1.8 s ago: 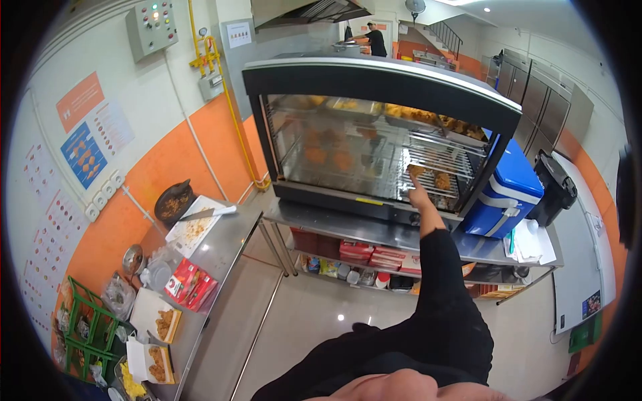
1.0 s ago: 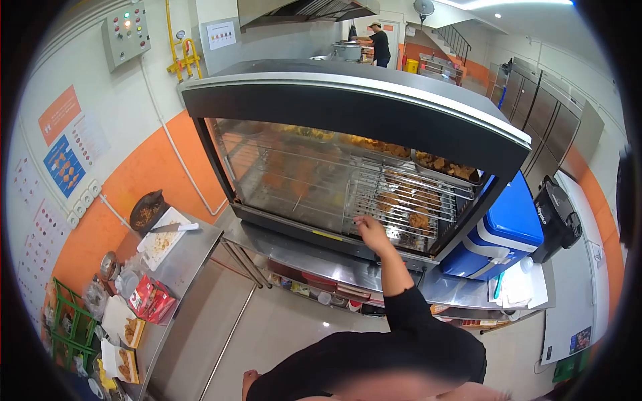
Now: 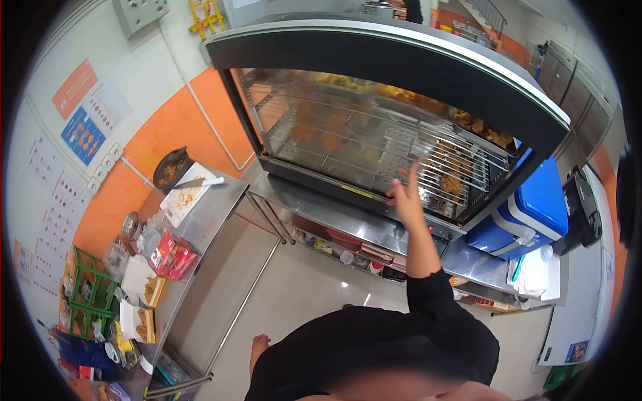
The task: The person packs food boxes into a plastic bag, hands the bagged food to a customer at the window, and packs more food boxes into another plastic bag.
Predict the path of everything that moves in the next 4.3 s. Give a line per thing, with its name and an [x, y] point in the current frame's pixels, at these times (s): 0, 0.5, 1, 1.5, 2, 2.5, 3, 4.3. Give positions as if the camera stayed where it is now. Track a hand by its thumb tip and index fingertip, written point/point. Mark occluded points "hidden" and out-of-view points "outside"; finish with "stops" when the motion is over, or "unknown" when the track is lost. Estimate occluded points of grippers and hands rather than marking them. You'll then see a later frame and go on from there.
sliding glass door of food warmer: [359, 142] [341, 202] [198, 296] stops
clear plastic bag: hidden [267, 362] [222, 362] [185, 289] [171, 285] [157, 368] outside outside
red chicken box: [172, 255] [172, 255] [172, 255] [171, 254] [166, 257] [140, 346] [124, 388] [113, 380]
red chicken box: [185, 267] [185, 267] [185, 267] [185, 266] [182, 264] [157, 349] [136, 390] [124, 385]
left hand: [265, 335]/[264, 336] [248, 342]/[248, 343] [202, 340]/[202, 339] [153, 270]/[168, 270] [153, 272]/[163, 275] [134, 362]/[148, 365] [127, 400]/[138, 400] outside
right hand: [395, 181]/[416, 161] [463, 191]/[479, 183] [420, 193]/[428, 191] [180, 231]/[183, 240] [169, 240]/[173, 249] [135, 328]/[142, 336] [116, 376]/[122, 380] [121, 395]/[124, 396]

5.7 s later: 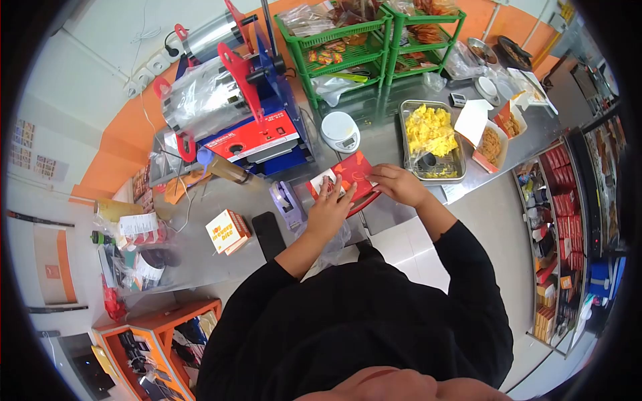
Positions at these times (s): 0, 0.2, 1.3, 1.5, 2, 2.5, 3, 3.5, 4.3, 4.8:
clear plastic bag: [331, 244] [333, 242] [339, 237] [344, 236] [359, 238] [315, 255] [261, 303] [258, 307] [261, 289] [314, 247]
left hand: [351, 203]/[356, 185] [351, 207]/[355, 188] [349, 204]/[352, 190] [350, 205]/[347, 195] [355, 210]/[349, 198] [345, 217]/[343, 203] [263, 291]/[254, 281] [258, 298]/[251, 287] [302, 276]/[302, 265] [359, 221]/[355, 204]
right hand: [378, 189]/[371, 177] [379, 190]/[370, 179] [361, 198]/[371, 190] [360, 196]/[371, 192] [362, 200]/[371, 200] [363, 208]/[375, 209] [293, 230]/[298, 219] [294, 222]/[298, 221] [318, 237]/[318, 237] [374, 213]/[379, 202]

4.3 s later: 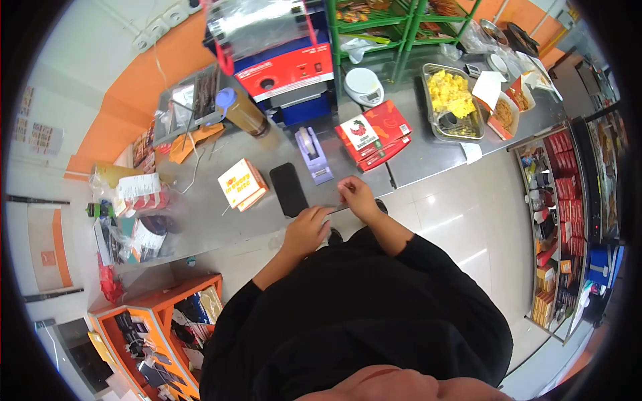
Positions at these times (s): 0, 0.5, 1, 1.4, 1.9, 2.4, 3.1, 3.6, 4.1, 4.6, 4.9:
clear plastic bag: [284, 239] [342, 192] [342, 192] [343, 192] [341, 194] [310, 193] [222, 219] [190, 230] [188, 220] [196, 216] [184, 218]
left hand: [330, 223]/[331, 208] [386, 166]/[383, 148] [384, 160]/[382, 149] [384, 161]/[382, 150] [383, 162]/[379, 151] [276, 195]/[267, 183] [196, 245]/[185, 233] [171, 250]/[164, 249] [170, 234]/[172, 228] [184, 224]/[188, 220] [182, 228]/[185, 224]
right hand: [343, 185]/[343, 185] [402, 158]/[407, 147] [392, 154]/[400, 150] [388, 152]/[401, 151] [388, 162]/[401, 163] [323, 167]/[311, 154] [253, 182]/[240, 168] [207, 198]/[199, 189] [199, 192]/[199, 181] [201, 226]/[191, 208] [169, 219]/[168, 212]

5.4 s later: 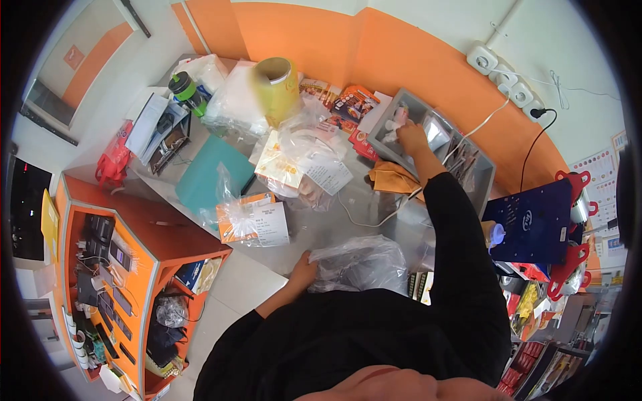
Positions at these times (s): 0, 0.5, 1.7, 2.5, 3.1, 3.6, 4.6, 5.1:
clear plastic bag: [359, 266] [361, 266] [360, 268] [360, 262] [354, 262] [353, 262] [353, 273] [364, 280]
red chicken box: [504, 303] [504, 303] [504, 303] [504, 303] [504, 303] [502, 309] [359, 267] [366, 265]
left hand: [314, 260]/[310, 250] [319, 257]/[316, 251] [321, 256]/[319, 252] [321, 249]/[323, 248] [324, 245]/[329, 247] [318, 246]/[318, 252] [321, 261]/[315, 252] [319, 267]/[312, 264]
right hand: [401, 140]/[400, 137] [414, 132]/[417, 129] [403, 143]/[400, 140] [364, 272]/[358, 266] [502, 319]/[516, 306] [500, 330]/[516, 298] [364, 292]/[371, 252] [406, 311]/[417, 297]

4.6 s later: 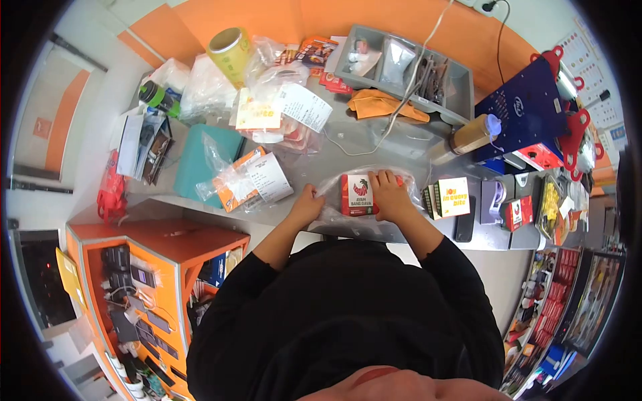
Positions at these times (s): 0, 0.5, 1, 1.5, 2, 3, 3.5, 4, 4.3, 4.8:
clear plastic bag: [363, 204] [356, 198] [375, 197] [388, 206] [332, 203] [369, 204] [375, 206] [364, 203] [370, 205] [373, 201]
red chicken box: [518, 213] [518, 213] [515, 215] [529, 225] [362, 211] [392, 207] stops
small white box with yellow lettering: [452, 197] [452, 197] [452, 197] [452, 197] [452, 197] [452, 197] [453, 188] [369, 193] [397, 198] [406, 196]
left hand: [328, 199]/[320, 194] [322, 195]/[314, 193] [364, 193]/[360, 198] [372, 193]/[369, 166] [320, 199]/[331, 177] [340, 197]/[346, 174] [341, 205]/[350, 185] [327, 196]/[338, 173] [333, 203]/[345, 180] [341, 201]/[354, 185]
right hand: [379, 218]/[372, 173] [428, 222]/[434, 205] [519, 224]/[519, 197] [529, 252]/[541, 206] [384, 239]/[369, 180] [445, 243]/[441, 227] [460, 211]/[454, 167] [387, 233]/[378, 159] [398, 227]/[394, 181] [463, 207]/[464, 173]

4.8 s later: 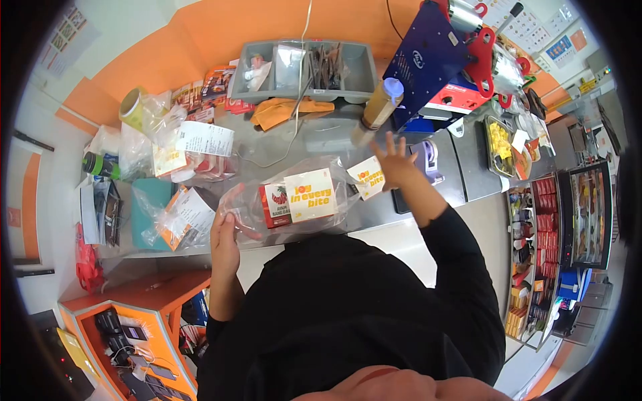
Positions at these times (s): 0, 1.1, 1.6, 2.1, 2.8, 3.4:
small white box with yellow lettering: [368, 177] [250, 210] [265, 209] [272, 206] stops
left hand: [229, 212]/[242, 195] [216, 229]/[220, 212] [218, 224]/[225, 209] [245, 209]/[246, 204] [209, 231]/[213, 220] [360, 204]/[340, 190]
right hand: [383, 179]/[371, 146] [267, 231]/[231, 197] [277, 235]/[248, 198] [333, 180]/[320, 174] [386, 166]/[373, 149] [471, 211]/[466, 203]

